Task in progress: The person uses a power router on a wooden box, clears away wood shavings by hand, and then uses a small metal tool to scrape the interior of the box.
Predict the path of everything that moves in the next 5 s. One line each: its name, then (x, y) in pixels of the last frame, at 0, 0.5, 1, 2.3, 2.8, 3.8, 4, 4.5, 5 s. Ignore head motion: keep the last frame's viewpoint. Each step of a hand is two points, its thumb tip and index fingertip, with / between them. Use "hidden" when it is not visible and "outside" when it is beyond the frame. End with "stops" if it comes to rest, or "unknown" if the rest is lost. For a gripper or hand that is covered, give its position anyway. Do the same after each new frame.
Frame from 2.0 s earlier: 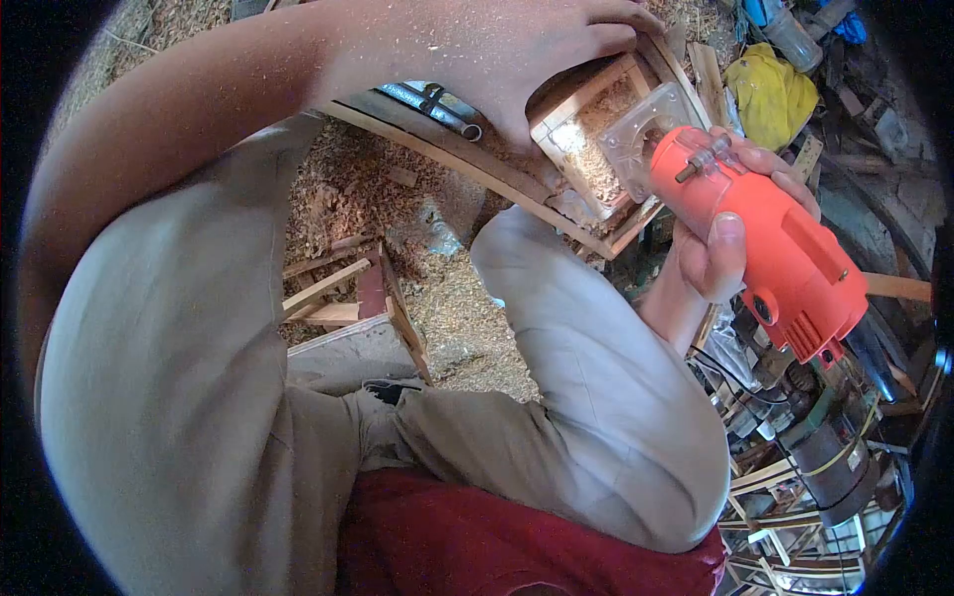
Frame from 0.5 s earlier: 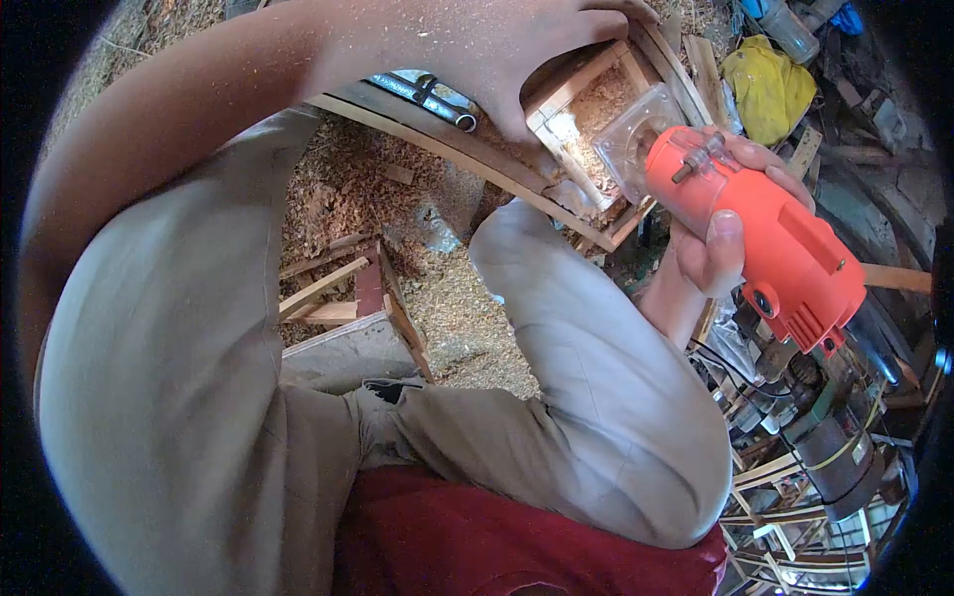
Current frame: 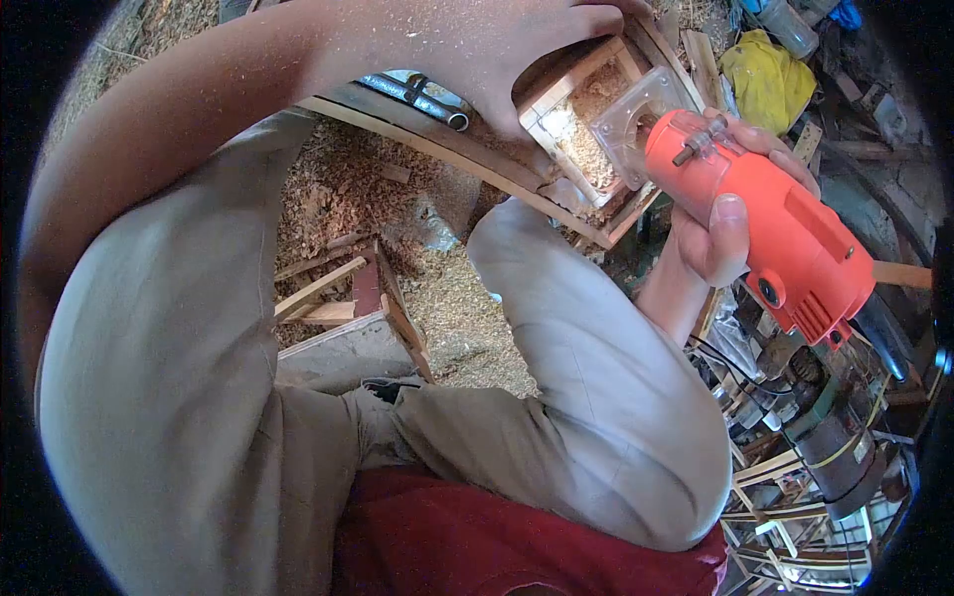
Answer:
left hand: (533, 120)/(611, 1) (537, 124)/(609, 6) (533, 118)/(605, 6) (520, 121)/(602, 13) (516, 118)/(606, 12) (517, 124)/(603, 15) (519, 124)/(605, 15) (512, 115)/(605, 15) (521, 115)/(605, 13)
right hand: (731, 192)/(782, 144) (727, 199)/(779, 152) (733, 190)/(779, 144) (726, 195)/(785, 160) (728, 192)/(788, 160) (734, 189)/(787, 150) (729, 190)/(788, 151) (725, 200)/(783, 160) (726, 203)/(780, 164)

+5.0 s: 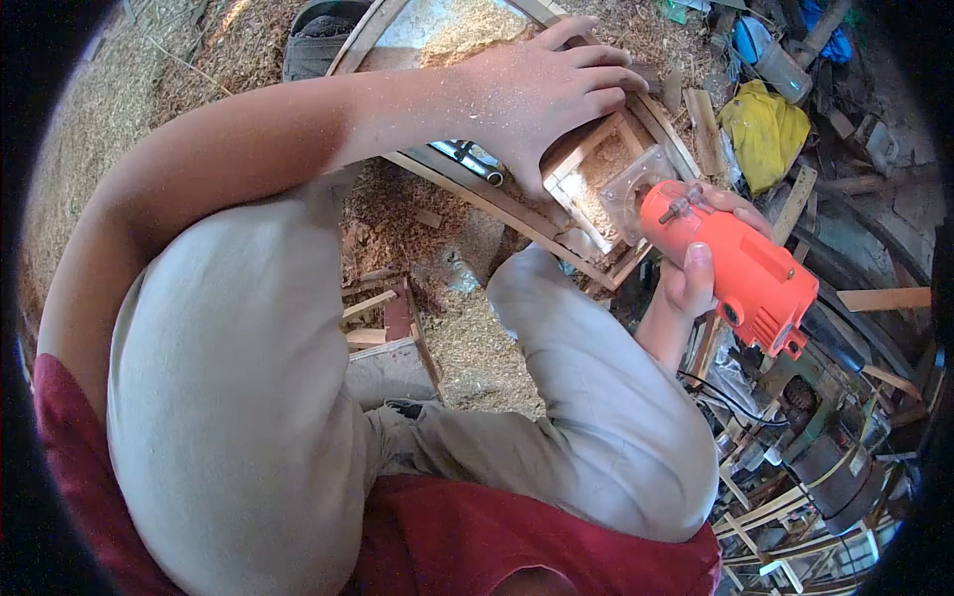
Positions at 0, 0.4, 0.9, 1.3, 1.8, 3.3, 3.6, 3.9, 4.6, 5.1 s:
orange trim router: (721, 261) (729, 244) (732, 237) (731, 242) (728, 249) (732, 231) (733, 230) (734, 236) (726, 252) (724, 252)
right hand: (699, 243)/(745, 208) (708, 225)/(752, 190) (706, 214)/(752, 178) (708, 221)/(755, 188) (705, 233)/(750, 195) (706, 212)/(752, 173) (710, 211)/(753, 171) (711, 214)/(755, 178) (704, 239)/(747, 199) (697, 234)/(752, 204)

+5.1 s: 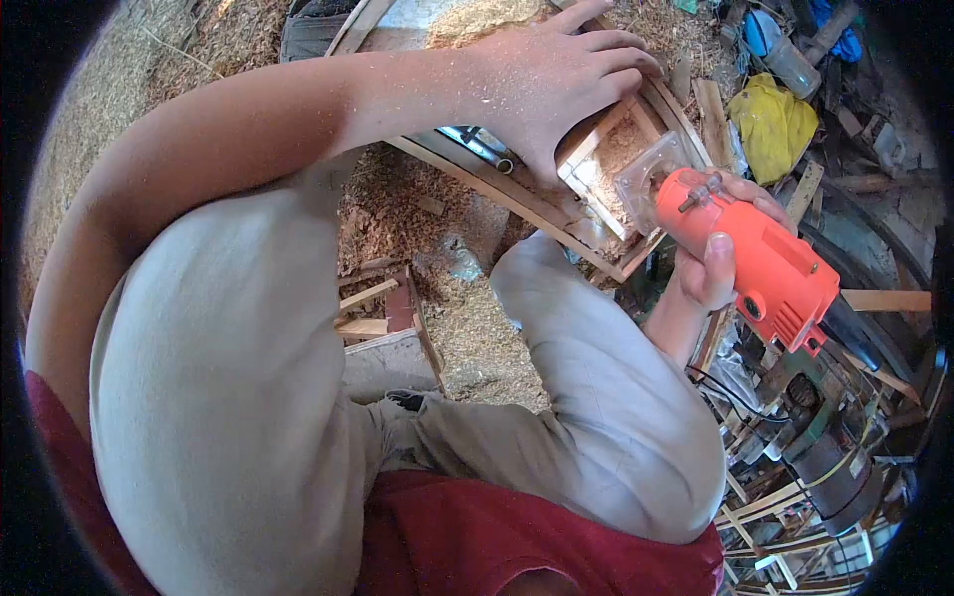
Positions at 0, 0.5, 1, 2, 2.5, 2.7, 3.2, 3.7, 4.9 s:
orange trim router: (741, 250) (749, 228) (752, 230) (740, 255) (744, 248) (749, 236) (752, 227) (750, 238) (739, 252)
right hand: (715, 231)/(771, 202) (730, 208)/(772, 168) (726, 208)/(776, 176) (715, 233)/(766, 201) (723, 234)/(769, 192) (730, 221)/(771, 180) (731, 209)/(774, 166) (731, 219)/(772, 181) (712, 234)/(769, 207)

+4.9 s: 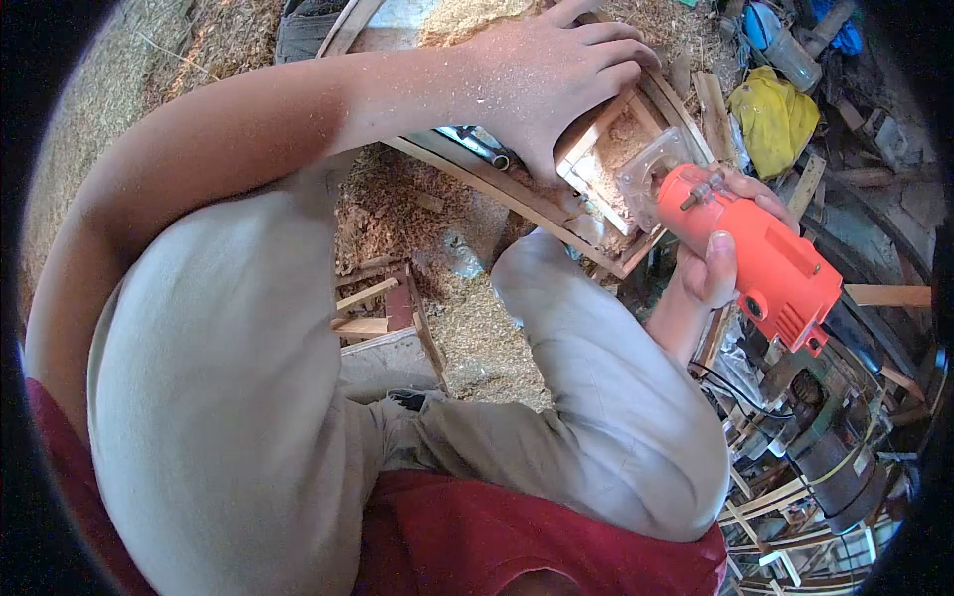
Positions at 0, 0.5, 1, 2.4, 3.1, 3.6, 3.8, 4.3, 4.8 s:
orange trim router: (742, 247) (753, 223) (756, 230) (735, 260) (754, 229) (756, 228) (756, 230) (750, 245) (740, 257)
right hand: (715, 228)/(773, 200) (735, 206)/(772, 160) (738, 211)/(775, 170) (710, 243)/(764, 205) (737, 212)/(776, 170) (731, 205)/(781, 172) (732, 208)/(781, 177) (727, 225)/(774, 189) (714, 238)/(766, 200)

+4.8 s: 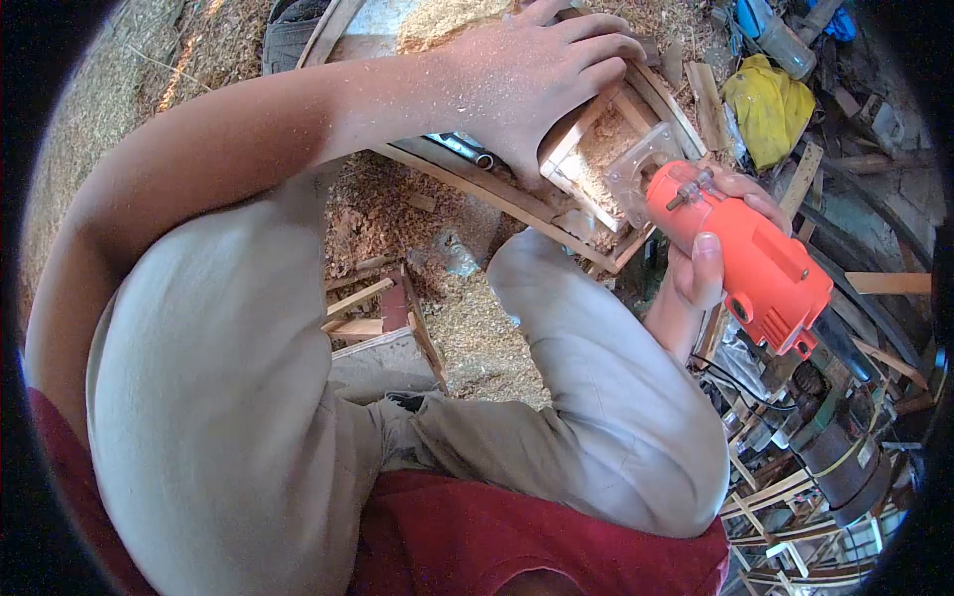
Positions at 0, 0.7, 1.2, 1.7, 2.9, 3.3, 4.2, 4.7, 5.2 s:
orange trim router: (732, 249) (743, 230) (747, 221) (744, 235) (726, 257) (720, 261) (763, 262) (779, 267) (791, 287)
left hand: (551, 148)/(616, 46) (550, 159)/(608, 52) (553, 154)/(607, 54) (549, 157)/(607, 56) (549, 156)/(618, 51) (548, 156)/(618, 50) (559, 178)/(633, 51) (547, 181)/(656, 80) (572, 190)/(666, 64)
right hand: (705, 230)/(758, 189) (722, 214)/(766, 172) (725, 202)/(774, 165) (723, 215)/(768, 174) (699, 239)/(755, 203) (693, 243)/(751, 210) (763, 263)/(804, 223) (791, 274)/(814, 234) (795, 296)/(829, 251)

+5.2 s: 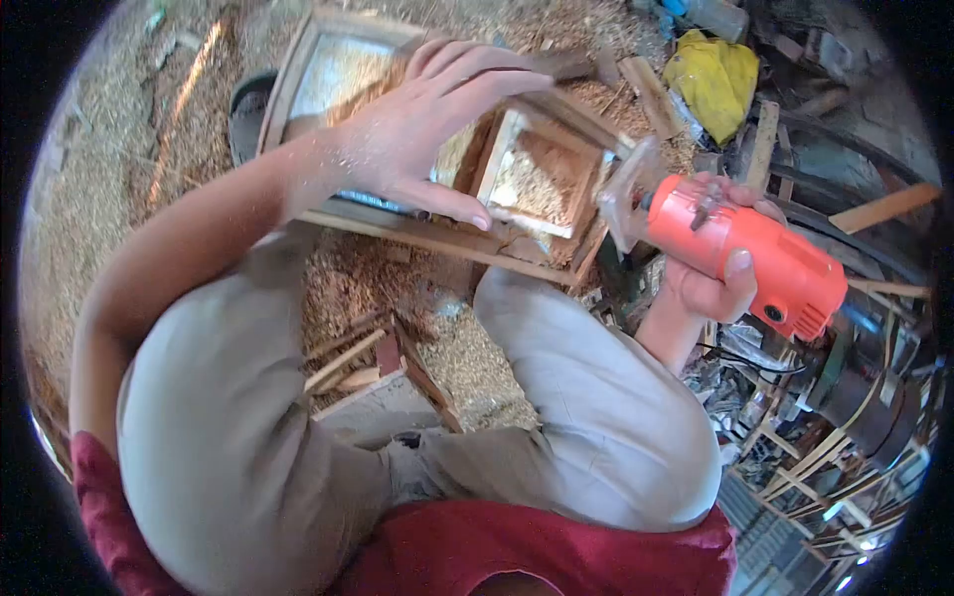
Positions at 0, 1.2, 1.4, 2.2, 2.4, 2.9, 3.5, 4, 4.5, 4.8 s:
orange trim router: (735, 247) hidden hidden (841, 433) (840, 340) (741, 289) (738, 281) (683, 199) (619, 156) (598, 156)
small square wooden box: (537, 174) (537, 174) (537, 174) (537, 174) (537, 174) (534, 179) (548, 171) (598, 95) (414, 144) (411, 174)

